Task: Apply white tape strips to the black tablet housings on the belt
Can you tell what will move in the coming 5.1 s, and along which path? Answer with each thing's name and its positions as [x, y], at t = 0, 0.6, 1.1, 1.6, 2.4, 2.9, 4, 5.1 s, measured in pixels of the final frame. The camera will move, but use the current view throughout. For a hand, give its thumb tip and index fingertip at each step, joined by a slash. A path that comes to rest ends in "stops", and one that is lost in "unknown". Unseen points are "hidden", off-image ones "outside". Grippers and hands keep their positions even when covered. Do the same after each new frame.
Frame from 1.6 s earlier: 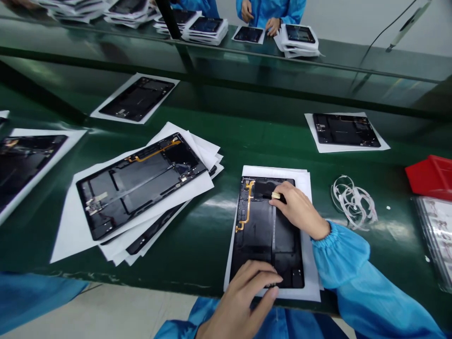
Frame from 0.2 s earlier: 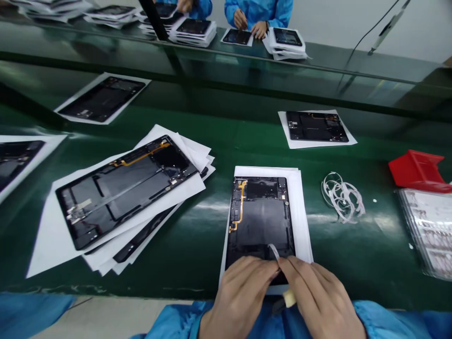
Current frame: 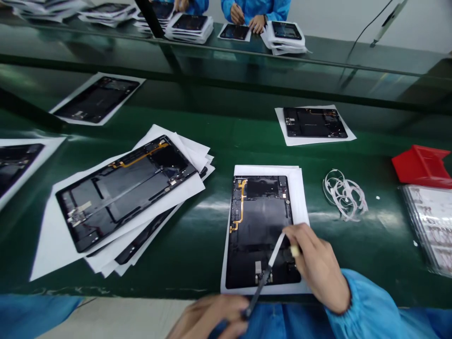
black tweezers with cream wrap: [295, 250] [376, 207] [289, 218] [281, 203] [274, 206] [273, 205] [271, 207] [312, 214]
left hand: [249, 304]/[258, 294] [271, 281]/[264, 282] [277, 202]/[269, 203] [268, 291]/[271, 267] [269, 289]/[272, 266] [271, 287]/[269, 261] [270, 288]/[269, 264] [254, 194]/[259, 185]
right hand: [299, 241]/[282, 237] [360, 205]/[361, 190] [271, 219]/[266, 195] [265, 207]/[267, 210] [275, 206]/[265, 206] [275, 205]/[265, 205] [278, 206]/[265, 202] [301, 212]/[303, 212]

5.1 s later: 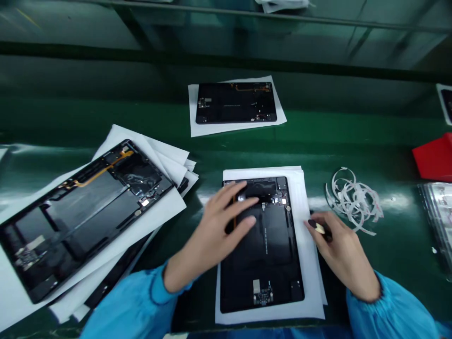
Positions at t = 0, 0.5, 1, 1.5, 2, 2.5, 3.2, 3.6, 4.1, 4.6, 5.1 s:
black tweezers with cream wrap: [319, 227] [313, 252] [331, 246] [310, 133] [305, 97] [357, 228] [335, 221] [338, 219] [327, 222] [328, 224] [341, 222]
black tablet housing with white sheet: [260, 242] [260, 242] [269, 248] [262, 146] [238, 93] stops
black tablet housing with white sheet: [236, 103] [227, 101] [224, 95] outside [263, 241] stops
left hand: [248, 211]/[254, 196] [196, 98]/[189, 92] [196, 83]/[197, 87] [62, 39]/[69, 2] unknown
right hand: [306, 225]/[308, 222] [315, 251]/[306, 252] [317, 241]/[311, 236] [287, 134]/[289, 136] [295, 97]/[296, 100] [322, 227]/[315, 230] [309, 216]/[309, 219] [310, 211]/[312, 214] [304, 214]/[302, 216] [306, 216]/[302, 218] [324, 215]/[318, 218]

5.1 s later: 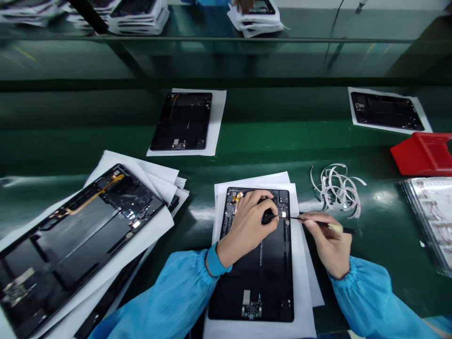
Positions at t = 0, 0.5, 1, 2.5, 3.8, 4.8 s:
black tweezers with cream wrap: [326, 225] [266, 218] outside [379, 216] [282, 222] [278, 225]
left hand: [273, 216]/[276, 216] [241, 275]/[242, 283] [261, 327]/[263, 333] outside/[285, 327] outside/[271, 291] outside/[274, 284]
right hand: [311, 220]/[306, 224] [265, 220]/[263, 221] outside [377, 214]/[365, 193] [266, 225]/[266, 221] [266, 225]/[262, 224]

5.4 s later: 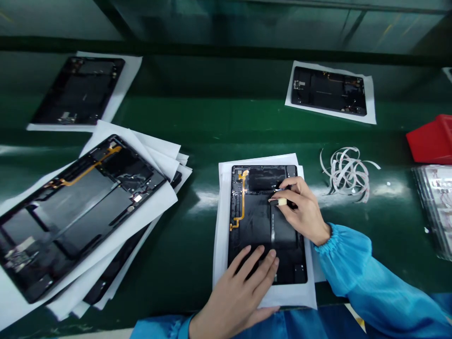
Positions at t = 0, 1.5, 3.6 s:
black tablet housing with white sheet: [328, 90] [328, 90] [285, 71]
left hand: [282, 308]/[278, 263] [276, 265]/[273, 215] [328, 76]/[318, 70]
right hand: [280, 198]/[272, 200] [287, 189]/[282, 184] unknown

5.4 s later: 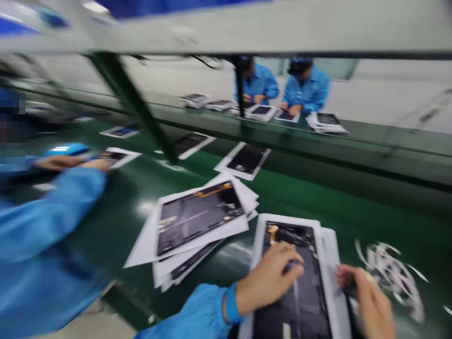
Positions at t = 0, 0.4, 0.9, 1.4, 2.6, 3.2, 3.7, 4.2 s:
black tweezers with cream wrap: hidden [355, 274] [342, 261] [347, 262] [345, 264] [360, 261] [300, 248] outside
left hand: [300, 270]/[304, 264] [308, 251]/[310, 237] [307, 250]/[308, 255] [301, 250]/[304, 254] [301, 251]/[303, 253] [297, 246]/[301, 239] [287, 320]/[290, 327] [306, 333]/[310, 337]

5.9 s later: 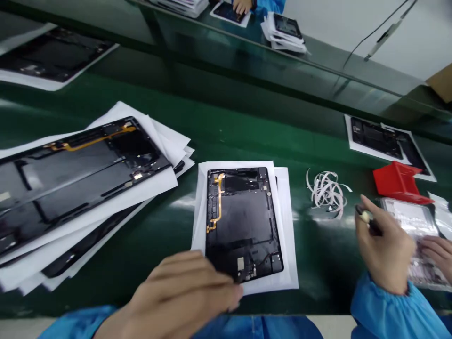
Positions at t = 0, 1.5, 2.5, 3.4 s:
black tweezers with cream wrap: [367, 218] [252, 201] stops
left hand: [219, 301]/[239, 303] [251, 281]/[255, 263] [254, 282]/[255, 261] [254, 283]/[254, 257]
right hand: [357, 216]/[360, 199] [257, 202]/[244, 202] stops

